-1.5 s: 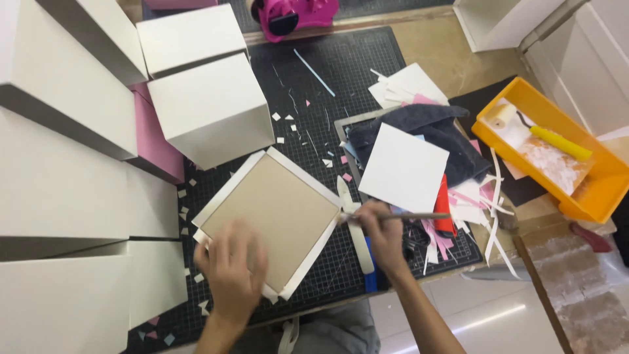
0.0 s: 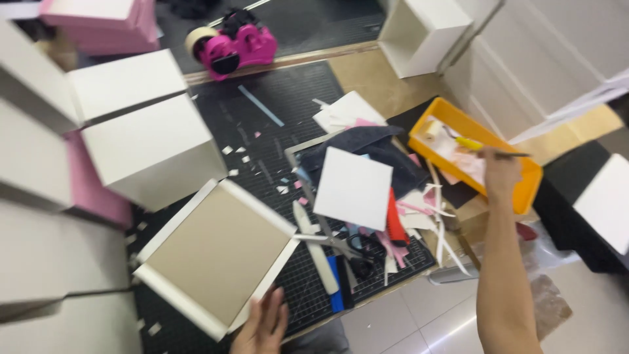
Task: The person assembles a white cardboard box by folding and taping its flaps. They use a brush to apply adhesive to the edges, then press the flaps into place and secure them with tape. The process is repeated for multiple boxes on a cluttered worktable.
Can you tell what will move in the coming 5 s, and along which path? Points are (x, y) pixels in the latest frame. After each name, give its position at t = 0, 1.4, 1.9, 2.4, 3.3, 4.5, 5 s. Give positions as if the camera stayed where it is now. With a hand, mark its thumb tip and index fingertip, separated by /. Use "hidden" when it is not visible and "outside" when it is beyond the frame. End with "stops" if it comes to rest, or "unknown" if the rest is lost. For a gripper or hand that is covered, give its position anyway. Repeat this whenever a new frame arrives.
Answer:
square cardboard panel with white paper flaps: (218, 258) (213, 252) (227, 247) (228, 251) (230, 250) (222, 251) (221, 251)
wooden-handled glue brush: (496, 154) (230, 340) outside (255, 319) (257, 346) (331, 242) (331, 233)
left hand: (253, 317)/(262, 295) (243, 342)/(241, 322) (247, 319)/(231, 319) (254, 324)/(232, 321) (251, 319)/(228, 324) (244, 319)/(225, 324) (244, 318)/(225, 323)
right hand: (485, 151)/(475, 154) (297, 299)/(292, 301) (271, 316)/(272, 322) (293, 274)/(290, 278) (271, 327)/(268, 331) (320, 234)/(315, 239) (320, 227)/(314, 232)

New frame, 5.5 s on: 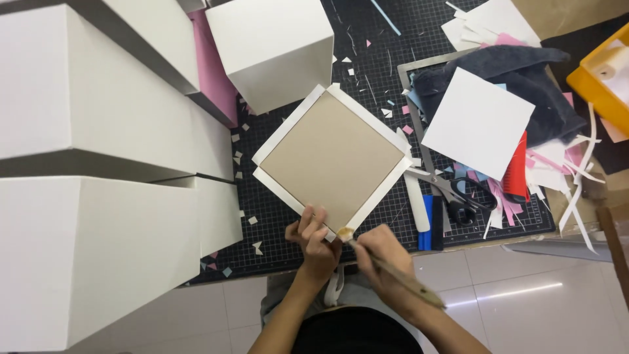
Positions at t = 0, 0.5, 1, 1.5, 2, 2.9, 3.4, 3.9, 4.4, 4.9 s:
square cardboard panel with white paper flaps: (332, 161) (322, 164) (325, 166) (323, 177) (314, 170) stops
wooden-handled glue brush: (390, 268) (479, 234) outside outside stops
blue squeegee with black felt edge: (430, 223) (430, 223) (430, 223) (435, 213) (394, 159) (368, 165) (367, 119) (356, 118) (340, 174) (358, 185)
left hand: (339, 234)/(325, 234) (334, 243)/(309, 232) (302, 210)/(311, 226) (376, 233)/(386, 248) (357, 112)/(354, 107) (337, 114)/(333, 85) (358, 149)/(335, 75) (332, 107)/(305, 74) (330, 103)/(306, 76) (332, 100)/(310, 77)
right hand: (356, 246)/(357, 251) (462, 215)/(459, 216) outside (419, 225)/(446, 200) (393, 157)/(393, 153) (372, 172)/(376, 149) (369, 117)/(374, 95) (361, 121)/(359, 103) (351, 163)/(350, 144) (371, 188)/(369, 167)

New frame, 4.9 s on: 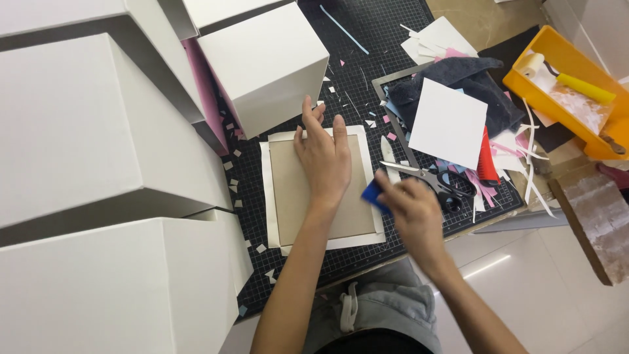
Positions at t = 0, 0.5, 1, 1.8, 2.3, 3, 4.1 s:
blue squeegee with black felt edge: (377, 195) (384, 204) (396, 211) (386, 110) (399, 221) (404, 227) (414, 194)
left hand: (337, 118)/(309, 99) (351, 121)/(333, 104) (368, 94)/(358, 96) (355, 94)/(359, 86) (357, 98)/(358, 88) (367, 101)/(362, 87) (372, 102)/(364, 94)
right hand: (381, 196)/(376, 177) (383, 208)/(371, 195) (391, 217)/(386, 197) (358, 127)/(353, 129) (402, 225)/(394, 223) (401, 233)/(385, 229) (396, 198)/(404, 179)

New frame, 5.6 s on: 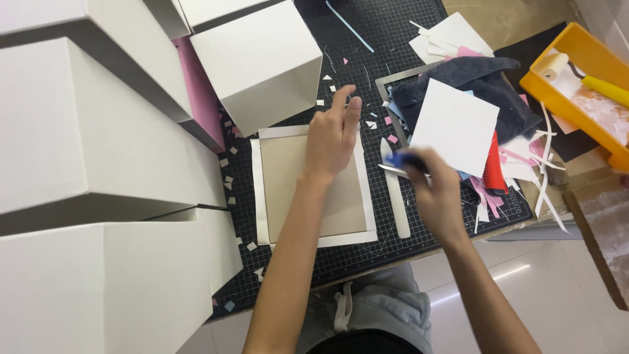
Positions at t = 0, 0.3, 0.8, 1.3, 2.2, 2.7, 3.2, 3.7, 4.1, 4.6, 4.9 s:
square cardboard panel with white paper flaps: (313, 186) (315, 187) (313, 186) (315, 188) (314, 182) (335, 189) (323, 202) (322, 204) (322, 201) (321, 204) (318, 197)
blue squeegee with black felt edge: (406, 161) (380, 214) (377, 122) (375, 204) (427, 222) (431, 216) (381, 165) (385, 220) (386, 231) (375, 169) (364, 118)
left hand: (360, 102)/(358, 91) (358, 100)/(358, 91) (353, 103)/(353, 88) (360, 104)/(358, 88) (344, 132)/(333, 126) (297, 229)/(290, 229) (345, 155)/(341, 137) (348, 139)/(336, 133) (348, 138)/(337, 133) (344, 138)/(333, 127) (360, 147)/(322, 99)
right hand: (401, 163)/(399, 152) (383, 212)/(376, 197) (361, 126)/(357, 120) (379, 209)/(371, 187) (432, 218)/(425, 212) (439, 206)/(439, 191) (369, 164)/(371, 151) (379, 226)/(377, 196) (382, 238)/(380, 209) (369, 177)/(376, 153) (356, 131)/(364, 100)

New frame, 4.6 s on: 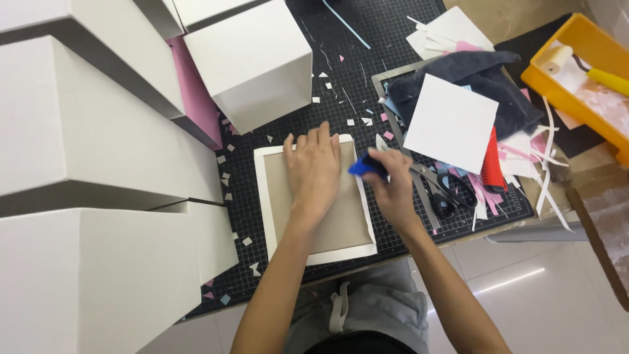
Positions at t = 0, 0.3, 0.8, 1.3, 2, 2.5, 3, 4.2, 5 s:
blue squeegee with black felt edge: (369, 167) (356, 116) (357, 129) (333, 141) (353, 164) (345, 205) (390, 223) (354, 138) (359, 143)
left hand: (336, 136)/(327, 125) (351, 145)/(313, 98) (321, 152)/(295, 94) (314, 143)/(283, 98) (316, 137)/(287, 98) (317, 138)/(296, 97) (340, 137)/(327, 106) (326, 114)/(330, 90) (323, 115)/(325, 88)
right hand: (363, 175)/(369, 151) (349, 129)/(356, 98) (352, 135)/(360, 112) (332, 145)/(337, 116) (346, 176)/(349, 148) (345, 210)/(346, 179) (385, 229)/(382, 198) (362, 142)/(352, 137) (354, 152)/(345, 132)

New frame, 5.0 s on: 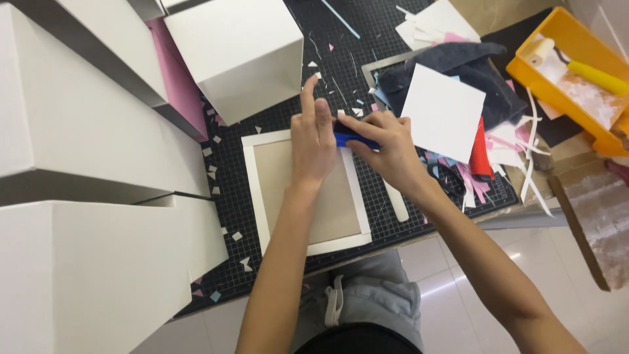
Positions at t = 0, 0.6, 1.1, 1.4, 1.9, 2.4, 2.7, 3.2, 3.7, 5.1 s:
square cardboard panel with white paper flaps: (305, 191) (305, 193) (305, 192) (306, 191) (305, 192) (307, 194) (307, 193) (306, 193) (314, 191) (319, 180)
blue squeegee with black felt edge: (356, 136) (368, 237) (401, 234) (401, 235) (390, 236) (378, 220) (375, 219) (360, 175) (414, 171) (381, 182)
left hand: (322, 106)/(322, 77) (326, 105)/(319, 76) (327, 105)/(321, 77) (327, 103)/(321, 76) (333, 108)/(327, 79) (335, 106)/(329, 78) (334, 106)/(329, 77) (333, 104)/(328, 79) (337, 105)/(331, 80) (341, 103)/(333, 78)
right hand: (350, 145)/(342, 124) (376, 238)/(364, 215) (396, 241)/(387, 240) (401, 241)/(386, 243) (387, 245)/(375, 242) (374, 227)/(378, 196) (368, 225)/(375, 193) (366, 173)/(357, 167) (407, 168)/(403, 165) (369, 186)/(383, 163)

